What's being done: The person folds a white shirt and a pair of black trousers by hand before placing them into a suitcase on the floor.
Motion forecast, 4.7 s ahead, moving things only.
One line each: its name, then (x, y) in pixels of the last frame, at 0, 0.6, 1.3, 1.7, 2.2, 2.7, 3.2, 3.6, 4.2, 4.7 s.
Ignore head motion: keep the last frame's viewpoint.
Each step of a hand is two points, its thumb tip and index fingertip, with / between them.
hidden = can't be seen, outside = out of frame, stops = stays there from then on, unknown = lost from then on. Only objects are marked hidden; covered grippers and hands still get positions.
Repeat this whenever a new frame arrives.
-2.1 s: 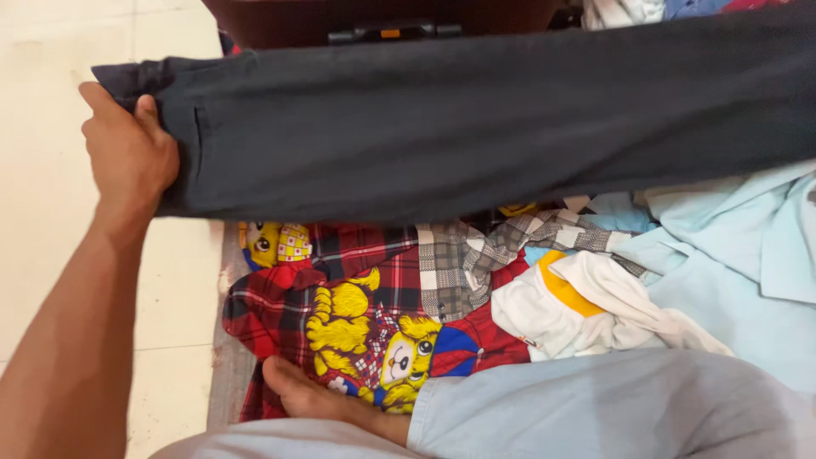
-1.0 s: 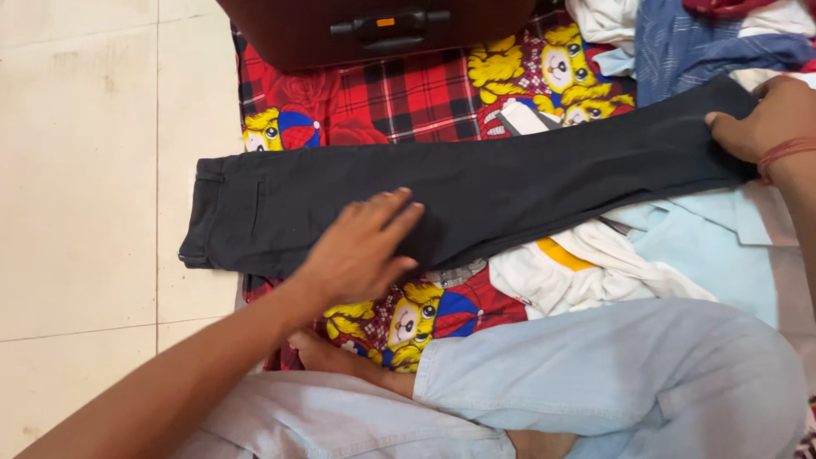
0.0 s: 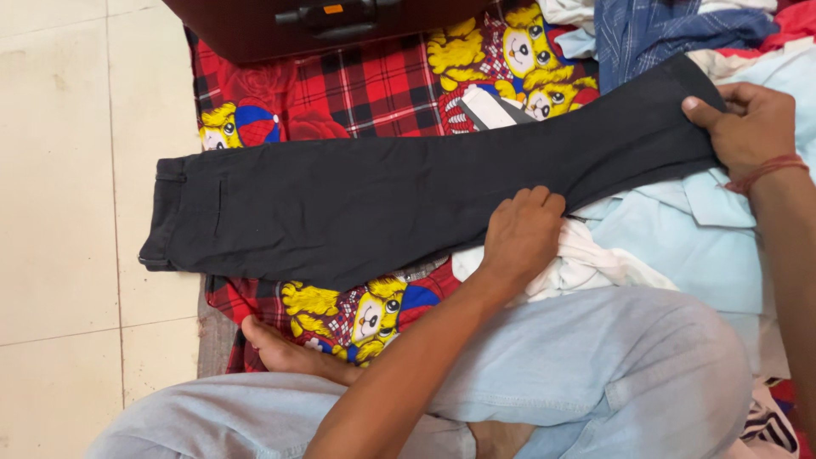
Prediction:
black trousers: (427, 195) (426, 193) (298, 210) (310, 198) (322, 214) (336, 216) (348, 202) (330, 196) stops
left hand: (553, 220)/(556, 211) (581, 232)/(548, 172) (358, 125)/(430, 140) (370, 171)/(372, 157) (346, 151)/(358, 148) (349, 177)/(328, 162) (348, 177)/(323, 169) (310, 224)/(302, 194) (327, 261)/(330, 250) (344, 275)/(342, 230)
right hand: (688, 104)/(697, 99) (694, 98)/(705, 97) (438, 169)/(437, 129) (380, 269)/(387, 242) (384, 277)/(416, 215) (438, 302)/(449, 255) (430, 200)/(460, 149) (369, 261)/(363, 203) (353, 290)/(347, 244) (357, 229)/(353, 223)

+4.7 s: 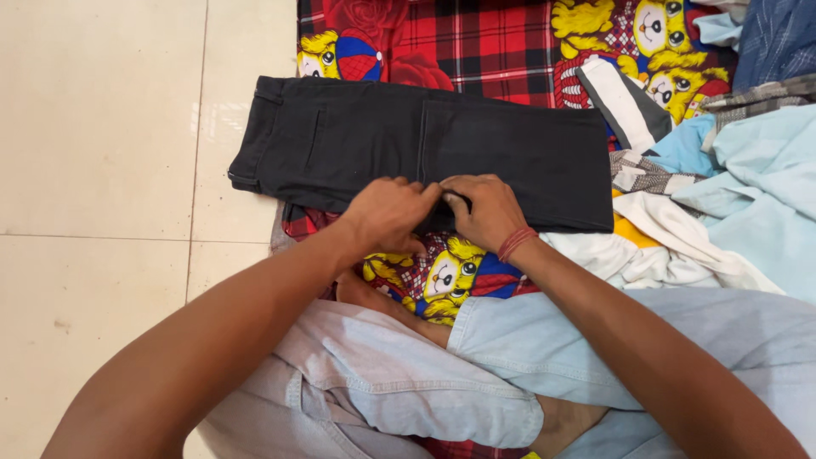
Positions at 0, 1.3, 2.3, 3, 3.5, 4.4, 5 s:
black trousers: (425, 153) (423, 149) (435, 152) (522, 157) (511, 152) (628, 164) (488, 191)
left hand: (427, 243)/(430, 196) (372, 149)/(352, 146) (265, 118)/(267, 127) (616, 237)/(596, 205) (424, 165)/(407, 183) (615, 198)/(624, 140) (440, 176)/(414, 191)
right hand: (450, 196)/(445, 190) (438, 231)/(431, 187) (421, 237)/(436, 187) (413, 253)/(436, 231) (413, 253)/(436, 226) (642, 172)/(721, 90) (530, 193)/(530, 179)

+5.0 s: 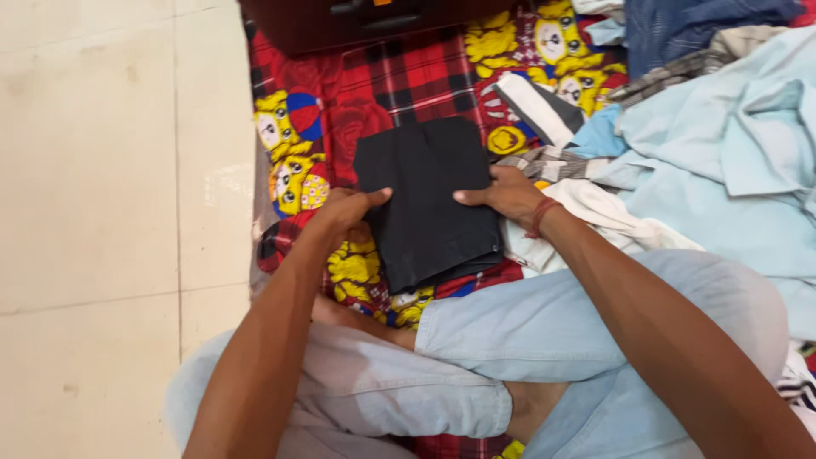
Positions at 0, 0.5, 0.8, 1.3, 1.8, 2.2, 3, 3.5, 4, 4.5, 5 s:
black trousers: (430, 200) (431, 168) (433, 174) (429, 174) (431, 174) (434, 150) (422, 2) outside outside outside outside
left hand: (385, 192)/(370, 211) (389, 168)/(380, 170) (409, 208)/(392, 206) (409, 213)/(372, 196) (413, 214)/(373, 178) (434, 214)/(432, 185) (422, 28)/(408, 37) outside outside outside (485, 96)/(475, 24)
right hand: (460, 195)/(463, 185) (463, 161)/(477, 129) (460, 200)/(475, 167) (455, 206)/(477, 156) (455, 206)/(474, 154) (438, 214)/(459, 156) (520, 118)/(500, 123) (467, 166)/(466, 146) (477, 209)/(464, 183) (469, 236)/(460, 211) (488, 211)/(487, 185)

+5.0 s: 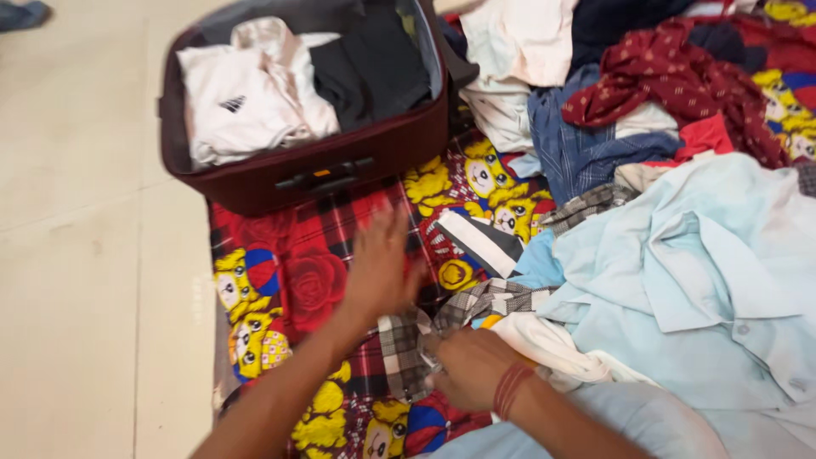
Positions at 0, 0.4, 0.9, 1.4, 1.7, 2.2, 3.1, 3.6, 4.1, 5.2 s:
white shirt with yellow collar: (561, 354) (561, 354) (548, 364) (404, 350) (389, 354) (382, 332) (383, 331) (391, 338) (385, 385) (355, 361)
left hand: (420, 258)/(400, 202) (435, 412)/(438, 366) (433, 413)/(427, 366) (336, 328)/(353, 328) (313, 311)/(332, 322) (357, 373)/(327, 346) (343, 343)/(304, 305) (232, 342)/(218, 350) (336, 383)/(302, 365) (167, 356)/(161, 329)
right hand: (435, 380)/(433, 346) (457, 359)/(456, 335) (455, 362)/(456, 350) (430, 338)/(439, 295) (413, 382)/(416, 355) (438, 355)/(434, 334) (430, 347)/(418, 336) (516, 289)/(513, 269) (381, 381)/(379, 355) (524, 313)/(508, 287)

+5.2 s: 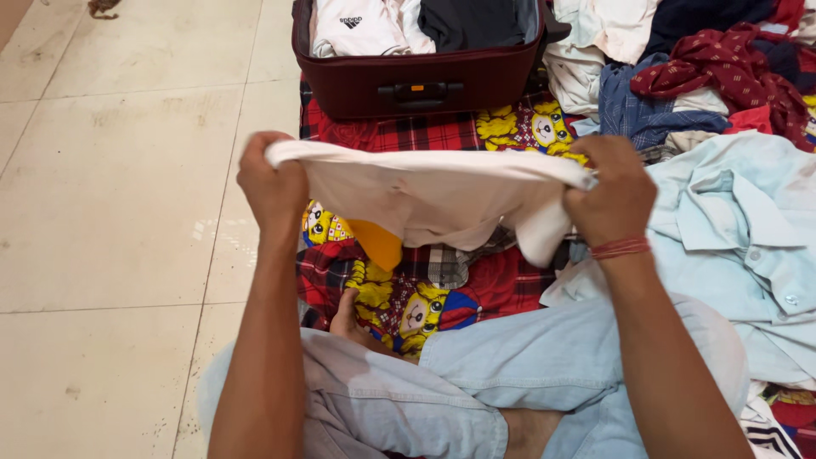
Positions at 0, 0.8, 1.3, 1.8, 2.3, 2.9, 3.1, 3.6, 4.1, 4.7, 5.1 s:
white shirt with yellow collar: (436, 198) (442, 206) (423, 193) (445, 265) (455, 205) (445, 206) (442, 213) (441, 209) (441, 199) (444, 208) (438, 215)
left hand: (292, 162)/(291, 143) (184, 130)/(194, 142) (239, 146)/(237, 150) (293, 189)/(293, 191) (335, 114)/(307, 94) (328, 255)/(293, 271) (324, 279)/(317, 279) (313, 253)/(311, 260) (326, 250)/(321, 249) (294, 261)/(292, 263) (304, 307)/(301, 288)
right hand: (578, 181)/(574, 151) (694, 147)/(690, 125) (767, 152)/(741, 144) (609, 224)/(593, 211) (584, 116)/(581, 128) (536, 253)/(540, 230) (557, 292)/(544, 260) (577, 237)/(565, 231) (577, 232)/(567, 225) (592, 272)/(579, 274) (578, 271)/(569, 265)

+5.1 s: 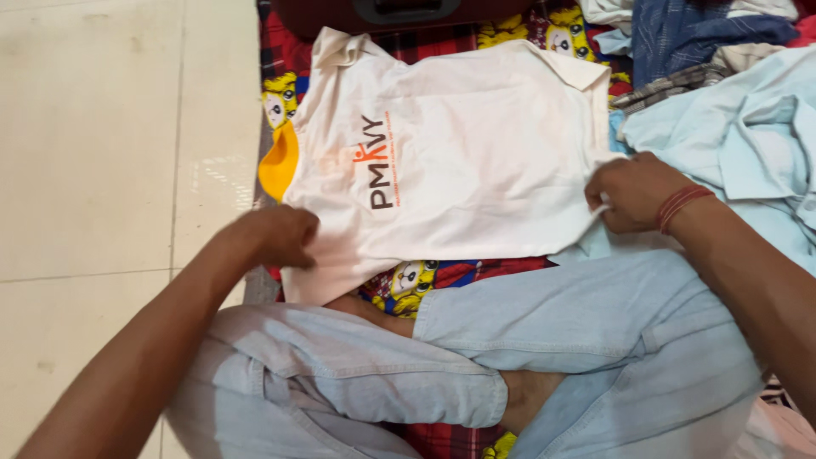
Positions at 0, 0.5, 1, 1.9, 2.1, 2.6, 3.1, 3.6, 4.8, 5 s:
white shirt with yellow collar: (446, 156) (461, 157) (447, 149) (455, 147) (455, 149) (454, 152) (453, 153) (456, 142) (455, 150) (452, 139)
left hand: (304, 268)/(299, 247) (329, 297)/(327, 285) (341, 224)/(352, 223) (301, 216)/(298, 207) (305, 230)/(295, 219) (303, 229)/(292, 224) (283, 174)/(264, 177) (271, 176)/(259, 183) (322, 46)/(322, 31) (307, 20)/(313, 11)
right hand: (612, 215)/(601, 208) (626, 215)/(610, 210) (606, 187)/(600, 177) (628, 167)/(630, 166) (629, 179)/(628, 169) (629, 192)/(634, 180) (615, 195)/(648, 189) (618, 192)/(645, 186) (589, 72)/(592, 70) (613, 65)/(606, 60)

